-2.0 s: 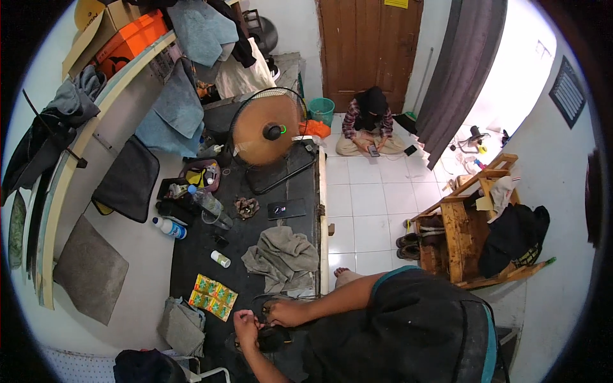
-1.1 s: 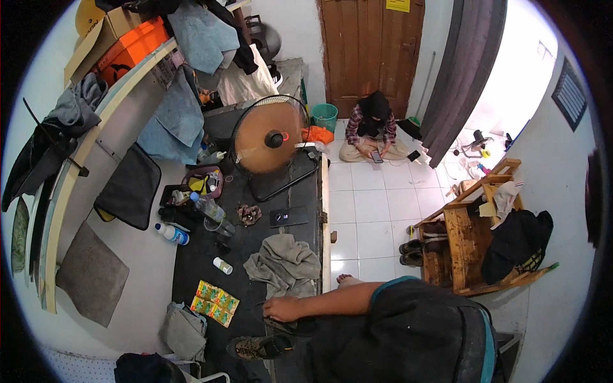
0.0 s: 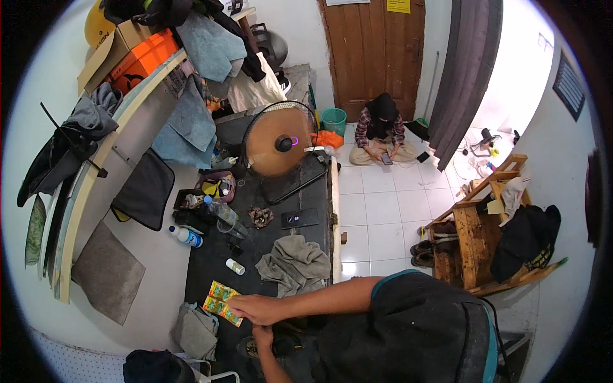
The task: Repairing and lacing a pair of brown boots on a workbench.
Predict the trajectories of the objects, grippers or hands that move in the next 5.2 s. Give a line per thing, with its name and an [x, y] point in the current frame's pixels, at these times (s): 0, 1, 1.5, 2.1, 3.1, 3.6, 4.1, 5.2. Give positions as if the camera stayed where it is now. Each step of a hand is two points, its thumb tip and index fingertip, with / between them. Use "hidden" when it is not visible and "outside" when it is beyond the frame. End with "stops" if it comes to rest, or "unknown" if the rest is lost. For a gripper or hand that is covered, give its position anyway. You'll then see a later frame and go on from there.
brown hiking boot: [278, 346] [278, 346] [278, 346] [278, 346] [265, 347] stops
black and yellow bootlace: [245, 319] [127, 323] [242, 335] [284, 381] [273, 380] stops
left hand: [270, 321]/[264, 315] [220, 382]/[217, 369] [266, 371]/[274, 366] outside [296, 346]/[290, 345] [306, 325]/[298, 331] [299, 328]/[300, 334] [304, 328]/[300, 327]
right hand: [242, 318]/[241, 312] [111, 327]/[107, 313] [162, 304]/[165, 305] [286, 380]/[291, 373] [315, 312]/[303, 313] [276, 308]/[269, 307] [326, 324]/[325, 319] [313, 321]/[307, 319]

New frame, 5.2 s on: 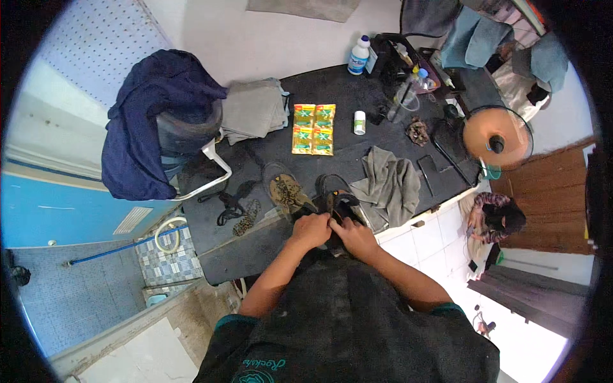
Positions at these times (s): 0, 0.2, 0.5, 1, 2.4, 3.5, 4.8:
brown hiking boot: [338, 204] [341, 203] [338, 205] [343, 191] stops
brown hiking boot: [288, 193] [288, 193] [288, 193] [288, 193] [310, 228] stops
black and yellow bootlace: [287, 191] [287, 191] [287, 191] [287, 191] [287, 191] [309, 226] [311, 228]
black and orange insole: hidden [344, 221] [347, 222] [252, 249] stops
left hand: [330, 225]/[326, 219] [331, 223]/[326, 216] [337, 226]/[330, 218] [221, 255]/[235, 237] [337, 271]/[331, 258] [311, 239]/[305, 235] [309, 239]/[306, 236]
right hand: [341, 232]/[340, 224] [345, 234]/[343, 219] [359, 239]/[358, 224] [300, 264]/[282, 258] [341, 227]/[338, 214] [320, 234]/[313, 228] [344, 253]/[344, 249]

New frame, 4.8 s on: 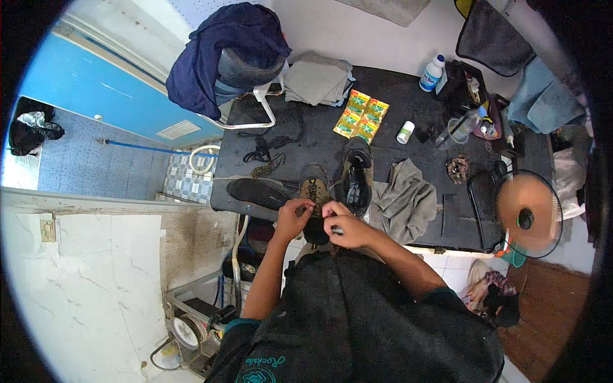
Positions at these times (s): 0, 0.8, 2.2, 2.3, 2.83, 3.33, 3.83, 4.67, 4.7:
black and yellow bootlace: [314, 197] [305, 202] [315, 208] [306, 203] [311, 204] [306, 212] [312, 202] stops
left hand: [310, 209]/[310, 205] [275, 204]/[273, 205] [314, 210]/[311, 208] [313, 214]/[310, 209] [306, 228]/[304, 218] [315, 238]/[316, 226] [325, 238]/[321, 234] [316, 215]/[313, 208] [317, 215]/[313, 209]
right hand: [331, 236]/[332, 232] [316, 202]/[310, 199] [353, 208]/[349, 207] [338, 234]/[336, 232] [323, 234]/[331, 228] [344, 262]/[354, 259] [319, 209]/[323, 206] [352, 210]/[357, 209] [357, 211]/[360, 212]

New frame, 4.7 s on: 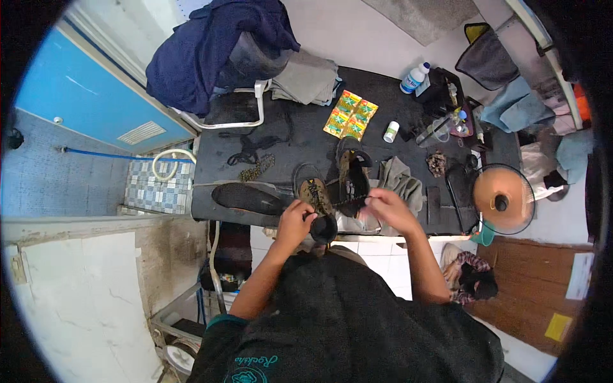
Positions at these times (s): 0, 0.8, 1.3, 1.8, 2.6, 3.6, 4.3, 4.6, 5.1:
black and yellow bootlace: [328, 202] [314, 195] [312, 200] [312, 196] [318, 197] stops
left hand: [316, 216]/[312, 210] [312, 208]/[307, 199] [263, 264]/[255, 266] [287, 214]/[285, 209] [309, 204]/[306, 201] [270, 222]/[265, 220] [309, 202]/[309, 197] [304, 197]/[305, 192] [309, 201]/[307, 196]
right hand: [364, 209]/[365, 210] [316, 230]/[316, 216] [328, 222]/[329, 217] [325, 208]/[328, 205] [337, 209]/[341, 205] [339, 209]/[340, 206] [322, 198]/[322, 191] [323, 189]/[324, 183] [333, 200]/[332, 191]

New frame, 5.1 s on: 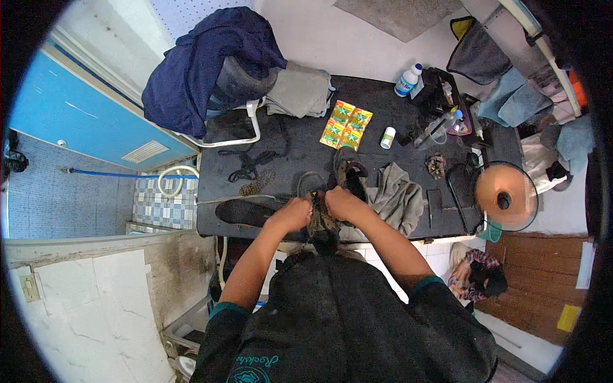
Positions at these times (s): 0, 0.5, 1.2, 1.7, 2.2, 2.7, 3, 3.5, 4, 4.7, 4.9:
black and yellow bootlace: [318, 204] [321, 198] [337, 200] [311, 202] [314, 200] [310, 202] [309, 201] [311, 192] [317, 189] [319, 199] [315, 196]
left hand: [309, 213]/[308, 208] [307, 204]/[305, 200] [309, 203]/[306, 201] [311, 193]/[312, 200] [315, 221]/[313, 215] [261, 266]/[261, 260] [274, 253]/[273, 244] [303, 191]/[310, 183] [300, 191]/[306, 183] [312, 205]/[307, 203] [310, 201]/[306, 200]
right hand: [333, 210]/[332, 202] [341, 196]/[344, 200] [387, 218]/[392, 215] [311, 209]/[313, 207] [331, 186]/[324, 188] [330, 195]/[328, 191] [322, 200]/[321, 196] [313, 196]/[317, 193] [331, 185]/[335, 189] [391, 233]/[399, 229] [360, 215]/[368, 209]

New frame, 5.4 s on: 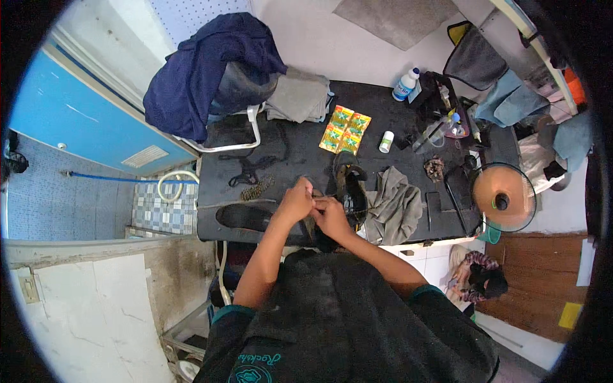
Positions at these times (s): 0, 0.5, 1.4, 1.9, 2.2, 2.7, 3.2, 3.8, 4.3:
black and yellow bootlace: [317, 198] [304, 201] [315, 167] [395, 183] [288, 186] [253, 179] stops
left hand: [310, 195]/[308, 191] [278, 231]/[277, 232] [322, 202]/[313, 179] [319, 192]/[325, 199] [267, 171]/[283, 167] [300, 199]/[294, 183] [319, 219]/[313, 210] [320, 222]/[315, 213] [317, 231]/[316, 216]
right hand: [312, 211]/[312, 207] [328, 193]/[331, 190] [327, 144]/[329, 151] [544, 145]/[539, 130] [291, 177]/[290, 170] [332, 238]/[331, 235] [329, 232]/[334, 219] [329, 238]/[335, 221] [346, 250]/[347, 240]

